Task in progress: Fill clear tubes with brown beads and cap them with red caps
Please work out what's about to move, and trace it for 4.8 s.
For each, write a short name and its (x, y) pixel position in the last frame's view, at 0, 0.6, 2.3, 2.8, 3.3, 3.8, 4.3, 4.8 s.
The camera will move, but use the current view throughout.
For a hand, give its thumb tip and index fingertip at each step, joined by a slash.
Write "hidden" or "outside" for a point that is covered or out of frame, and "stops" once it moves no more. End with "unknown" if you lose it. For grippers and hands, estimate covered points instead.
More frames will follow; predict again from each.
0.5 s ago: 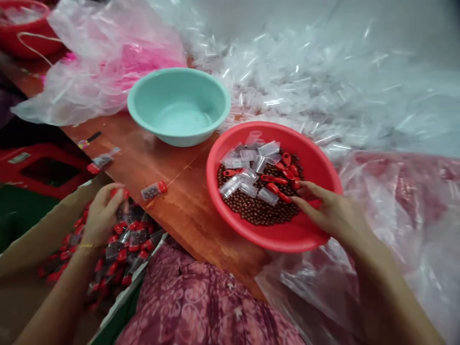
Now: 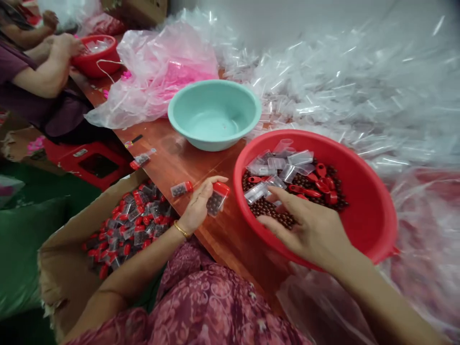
clear plastic tube: hidden hidden (322, 190) (334, 185) (332, 160) (336, 177) (348, 177) (344, 178)
red cap: hidden hidden hidden hidden (296, 214) (368, 167) (392, 166) (383, 165)
left hand: (215, 184)/(226, 183) (150, 225)/(145, 226) (332, 201)/(328, 194) (343, 198)/(341, 184) (340, 173)/(343, 155) (342, 194)/(348, 178) (358, 193)/(362, 182) (348, 190)/(350, 184)
right hand: (259, 218)/(262, 191) (318, 212)/(317, 207) (356, 182)/(348, 177) (355, 177)/(346, 184) (308, 213)/(308, 216) (353, 170)/(345, 173) (410, 164)/(374, 185) (392, 171)/(370, 188)

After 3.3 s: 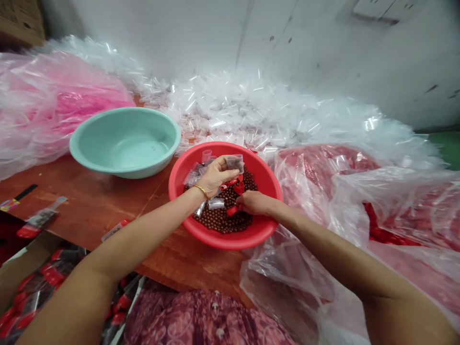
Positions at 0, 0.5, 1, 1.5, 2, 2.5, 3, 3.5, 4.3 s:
clear plastic tube: (234, 164) (241, 175) (244, 173) (243, 174) (242, 173) (240, 177) (240, 185) (246, 193) (250, 207)
red cap: (233, 210) (251, 164) (259, 160) (255, 161) (251, 167) (247, 173) (247, 180) (252, 190) (257, 206)
left hand: (240, 172)/(238, 159) (247, 185)/(247, 173) (251, 183)/(252, 174) (248, 182)/(248, 177) (248, 180)/(247, 176) (246, 185)/(240, 182) (243, 194)/(240, 191) (245, 203)/(243, 199) (250, 215)/(251, 209)
right hand: (240, 205)/(240, 208) (244, 168)/(243, 170) (262, 158)/(258, 174) (258, 164)/(258, 176) (256, 174)/(249, 165) (253, 184)/(244, 169) (252, 190)/(246, 172) (259, 184)/(248, 174) (263, 162)/(234, 159)

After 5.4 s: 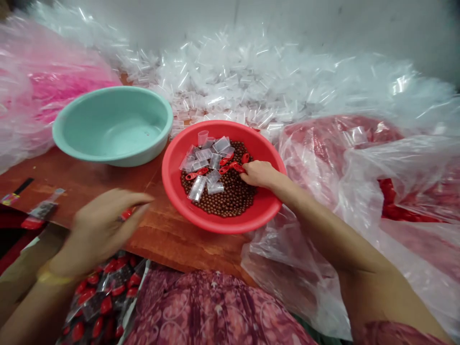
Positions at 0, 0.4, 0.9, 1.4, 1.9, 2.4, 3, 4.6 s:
clear plastic tube: hidden hidden hidden (240, 157) (237, 164) (243, 170) (240, 163) (239, 179)
red cap: (238, 168) (238, 164) (240, 161) (261, 133) (276, 148) (267, 159) (255, 157) (248, 176)
left hand: (142, 207)/(154, 200) (216, 180)/(215, 182) (226, 175)/(221, 179) (246, 165)/(244, 158) (242, 176)/(242, 167) (248, 175)/(243, 176) (247, 170)/(247, 167) (244, 192)/(238, 187)
right hand: (243, 173)/(245, 173) (240, 169)/(243, 170) (239, 165)/(242, 167) (255, 141)/(251, 147) (254, 145)/(260, 144) (249, 156)/(249, 152) (251, 161)/(247, 151) (263, 143)/(238, 149)

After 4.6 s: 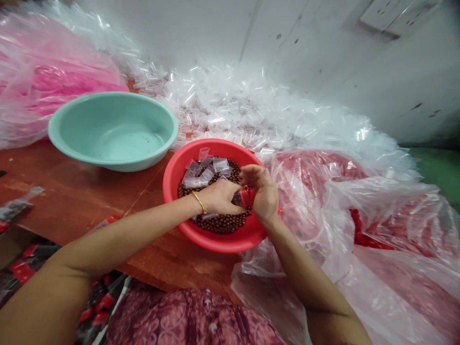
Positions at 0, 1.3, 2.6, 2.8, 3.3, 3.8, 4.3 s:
red cap: hidden (233, 190) (259, 165) (264, 161) (254, 173) (256, 179) (247, 176)
left hand: (242, 211)/(236, 205) (101, 217)/(106, 206) (244, 186)/(239, 183) (248, 186)/(243, 179) (247, 197)/(244, 190) (247, 194)/(246, 192) (246, 194)/(242, 187)
right hand: (266, 170)/(241, 170) (238, 193)/(237, 193) unknown

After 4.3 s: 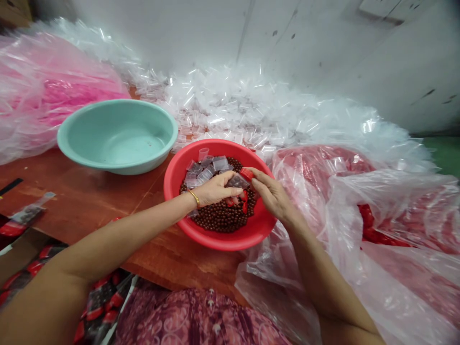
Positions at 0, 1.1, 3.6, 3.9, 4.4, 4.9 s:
clear plastic tube: (238, 181) (238, 192) hidden hidden hidden hidden
red cap: (247, 174) (245, 189) hidden hidden hidden hidden
red cap: hidden hidden (263, 168) (260, 164) (259, 168) (255, 174)
left hand: (245, 191)/(242, 186) (238, 202)/(236, 197) (245, 180)/(240, 178) (241, 185)/(238, 177) (235, 191)/(239, 181) (237, 189)/(239, 186)
right hand: (253, 179)/(242, 169) (250, 185)/(242, 190) (254, 171)/(250, 166) (254, 170)/(253, 166) (253, 175)/(252, 174) (245, 181)/(244, 177)

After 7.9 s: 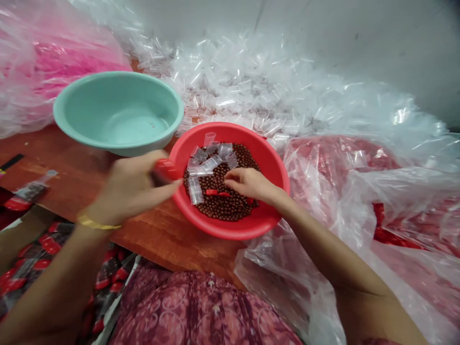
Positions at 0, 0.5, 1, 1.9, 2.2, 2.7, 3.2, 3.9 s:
clear plastic tube: hidden hidden hidden (230, 179) (233, 176) (241, 172) (251, 165) (251, 172)
red cap: (223, 194) (220, 184) (267, 162) (273, 160) (274, 160) (279, 158) (282, 157) (278, 162)
left hand: (180, 178)/(172, 174) (118, 204)/(116, 195) (241, 158)/(235, 164) (235, 188)/(225, 184) (233, 195)/(223, 189) (247, 170)/(241, 167) (254, 174)/(251, 163) (253, 184)/(254, 179)
right hand: (221, 179)/(223, 183) (230, 184)/(226, 185) (258, 168)/(259, 173) (263, 166)/(260, 170) (264, 166)/(263, 172) (267, 162)/(269, 172) (272, 159)/(267, 167) (264, 169)/(263, 170)

